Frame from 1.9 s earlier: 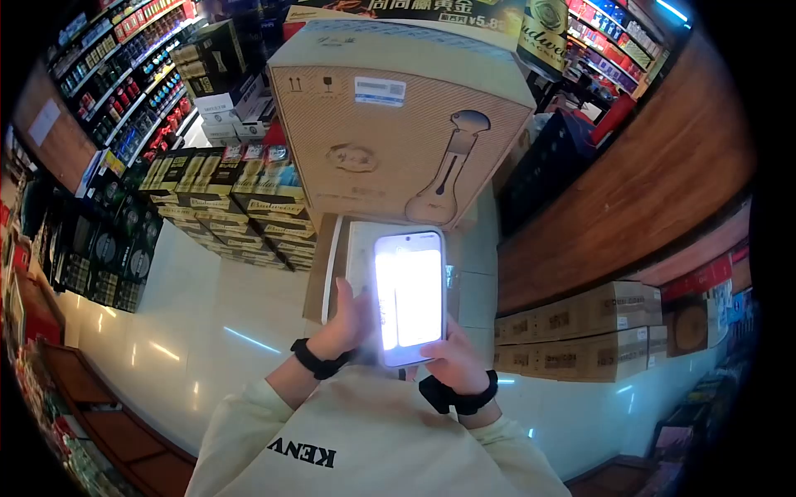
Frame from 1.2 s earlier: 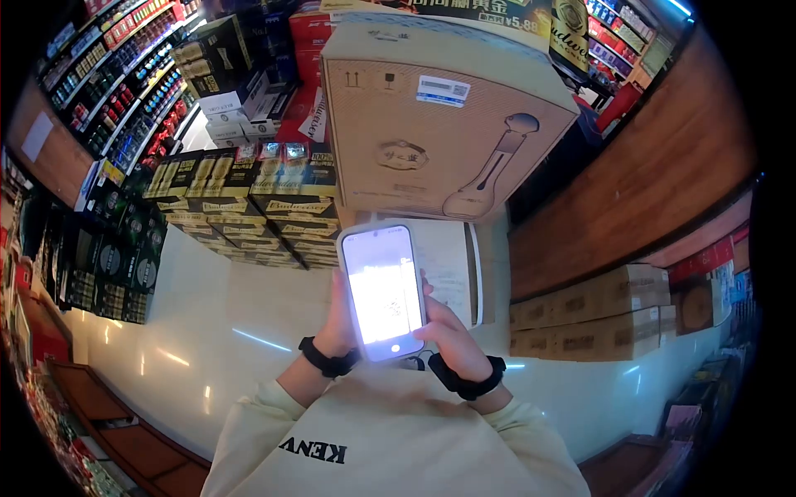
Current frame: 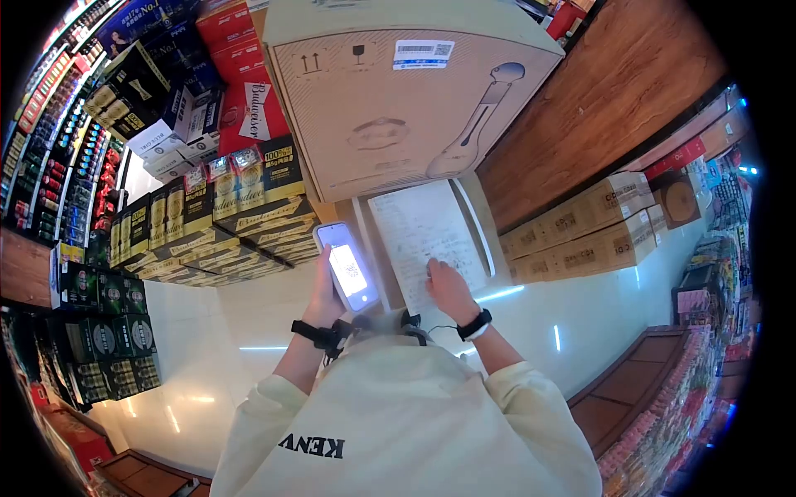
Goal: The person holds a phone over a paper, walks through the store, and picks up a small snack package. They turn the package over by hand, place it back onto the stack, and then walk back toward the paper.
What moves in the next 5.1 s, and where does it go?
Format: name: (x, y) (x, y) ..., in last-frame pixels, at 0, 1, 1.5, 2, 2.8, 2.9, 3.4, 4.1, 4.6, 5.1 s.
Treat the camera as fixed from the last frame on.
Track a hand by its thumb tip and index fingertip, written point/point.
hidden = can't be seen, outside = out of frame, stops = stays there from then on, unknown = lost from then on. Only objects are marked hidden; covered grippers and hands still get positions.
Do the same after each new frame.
white paper with handwriting: (424, 244) (442, 241) (430, 245) (434, 246) stops
left hand: (321, 246)/(354, 250) (412, 227)/(436, 230) (414, 254)/(403, 246) (428, 247)/(415, 227) (461, 413)/(486, 338) (472, 446)/(506, 374) outside outside unknown
right hand: (424, 284)/(431, 268) (466, 304)/(455, 287) (478, 266)/(474, 243) (482, 274)/(484, 247) unknown

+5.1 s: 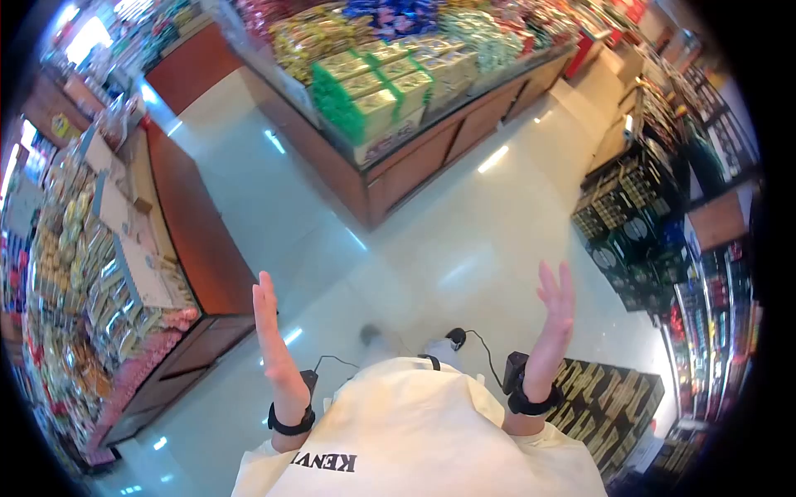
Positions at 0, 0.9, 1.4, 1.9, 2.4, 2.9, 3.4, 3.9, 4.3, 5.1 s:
small red-edged snack package: (609, 478) (609, 478) (609, 478) (609, 478) (609, 478) (609, 478) (608, 476) (636, 447) (651, 412) (581, 398)
right hand: (576, 320)/(563, 264) (678, 421)/(677, 404) (665, 447)/(662, 440) (675, 447)/(669, 448) (646, 483)/(640, 483) (612, 495)/(606, 489) (610, 484)/(603, 482) (641, 453)/(640, 450) (658, 420)/(659, 417) (611, 401)/(602, 403)

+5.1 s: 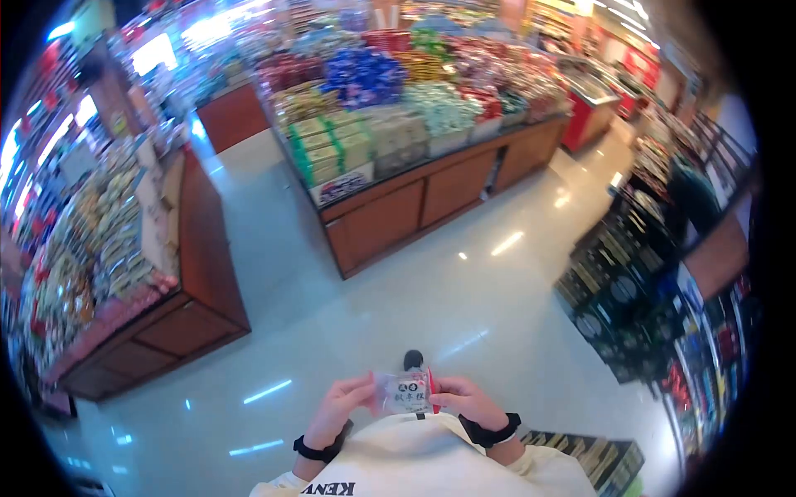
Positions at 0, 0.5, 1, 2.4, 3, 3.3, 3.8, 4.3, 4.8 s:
small red-edged snack package: (405, 391) (343, 288) (331, 224) (187, 213) (199, 154) (209, 137) (198, 126) (181, 129) (187, 116)
left hand: (369, 388)/(383, 384) (303, 281)/(319, 283) (318, 236)/(311, 224) (172, 211)/(182, 211) (189, 151)/(191, 160) (200, 133)/(200, 140) (187, 124)/(189, 129) (171, 128)/(173, 131) (180, 113)/(182, 114)
right hand: (431, 397)/(420, 398) (361, 275)/(363, 283) (342, 200)/(343, 207) (184, 201)/(184, 204) (200, 144)/(201, 150) (210, 128)/(209, 133) (199, 120)/(198, 124) (180, 121)/(180, 125) (188, 108)/(187, 113)

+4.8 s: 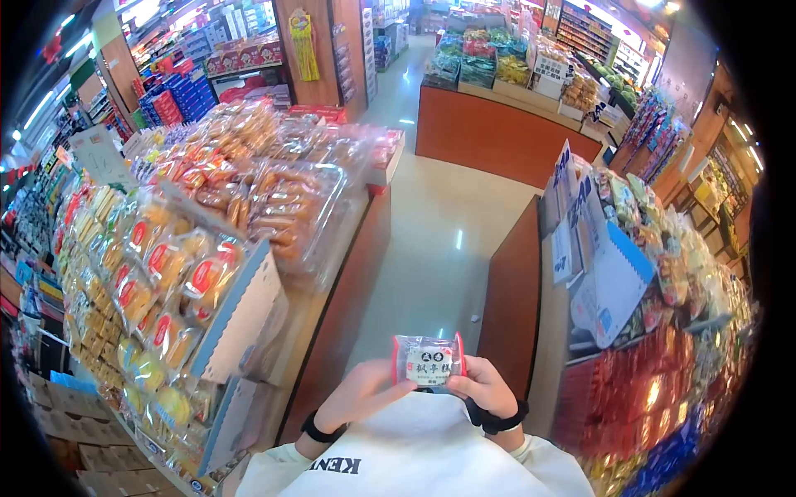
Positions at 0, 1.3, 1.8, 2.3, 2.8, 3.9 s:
small red-edged snack package: (429, 360) (455, 111) (430, 94) (436, 70) (407, 58) (323, 70)
left hand: (414, 387)/(417, 375) (449, 114)/(445, 118) (427, 95)/(424, 96) (439, 70)/(434, 72) (409, 61)/(402, 62) (335, 70)/(325, 78)
right hand: (450, 382)/(437, 377) (468, 117)/(463, 121) (442, 98)/(437, 100) (447, 71)/(446, 74) (417, 58)/(414, 59) (327, 64)/(317, 69)

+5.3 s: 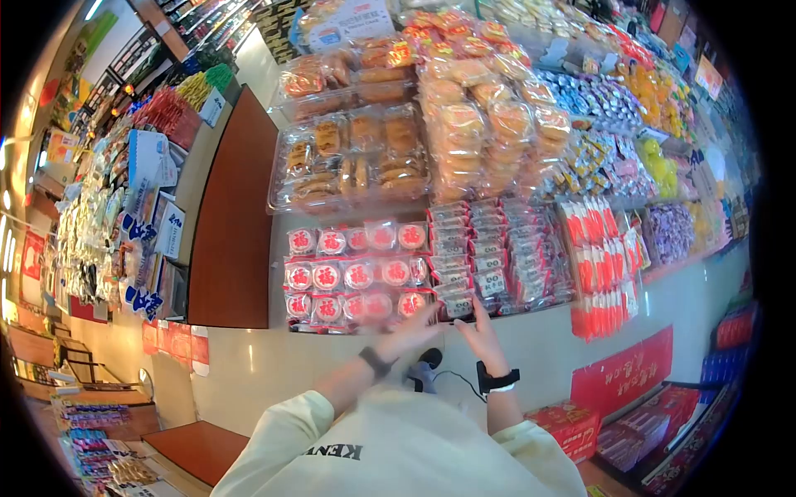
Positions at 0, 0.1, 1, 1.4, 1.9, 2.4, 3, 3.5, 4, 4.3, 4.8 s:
left hand: (447, 329)/(441, 303) (443, 334)/(436, 302) (144, 367)/(148, 354) (130, 349)/(134, 339) (127, 245)/(131, 235) (158, 180)/(164, 174) (166, 126)/(172, 122) (192, 88)/(196, 86) (226, 55)/(228, 53) (235, 44)/(238, 43) (237, 30)/(238, 29)
right hand: (456, 322)/(475, 295) (455, 321)/(478, 297) (173, 334)/(174, 324) (150, 309)/(150, 308) (159, 201)/(160, 204) (194, 163)/(194, 166) (193, 107)/(192, 110) (220, 67)/(218, 70) (256, 35)/(255, 38) (266, 29)/(264, 32) (263, 15)/(262, 18)

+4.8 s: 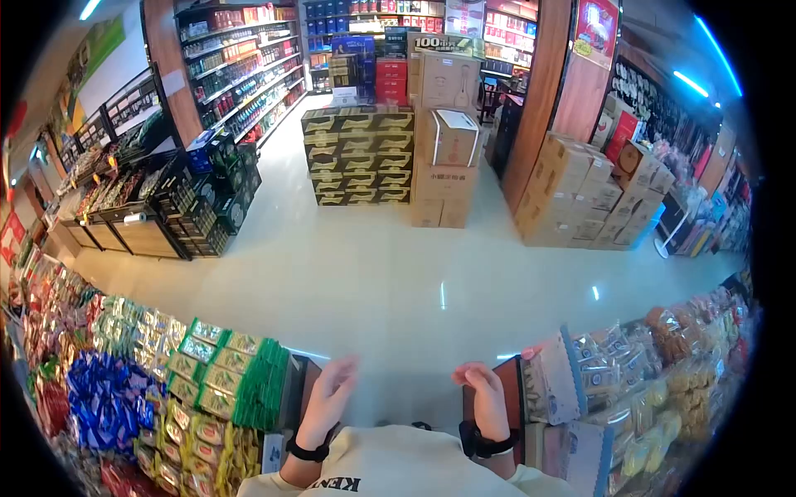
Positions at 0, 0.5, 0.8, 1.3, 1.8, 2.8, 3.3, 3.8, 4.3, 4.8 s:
left hand: (357, 378)/(357, 362) (370, 266)/(372, 257) (398, 204)/(398, 199) (389, 162)/(388, 160) (350, 129)/(352, 126) (368, 97)/(369, 96) (377, 92)/(378, 92) (372, 85)/(374, 87) (374, 96)/(375, 102) (387, 98)/(390, 100)
right hand: (471, 372)/(460, 372) (458, 250)/(450, 253) (471, 194)/(465, 197) (444, 161)/(439, 164) (398, 127)/(393, 130) (406, 94)/(403, 95) (408, 93)/(406, 94) (392, 91)/(390, 93) (379, 102)/(385, 102) (388, 99)/(390, 102)

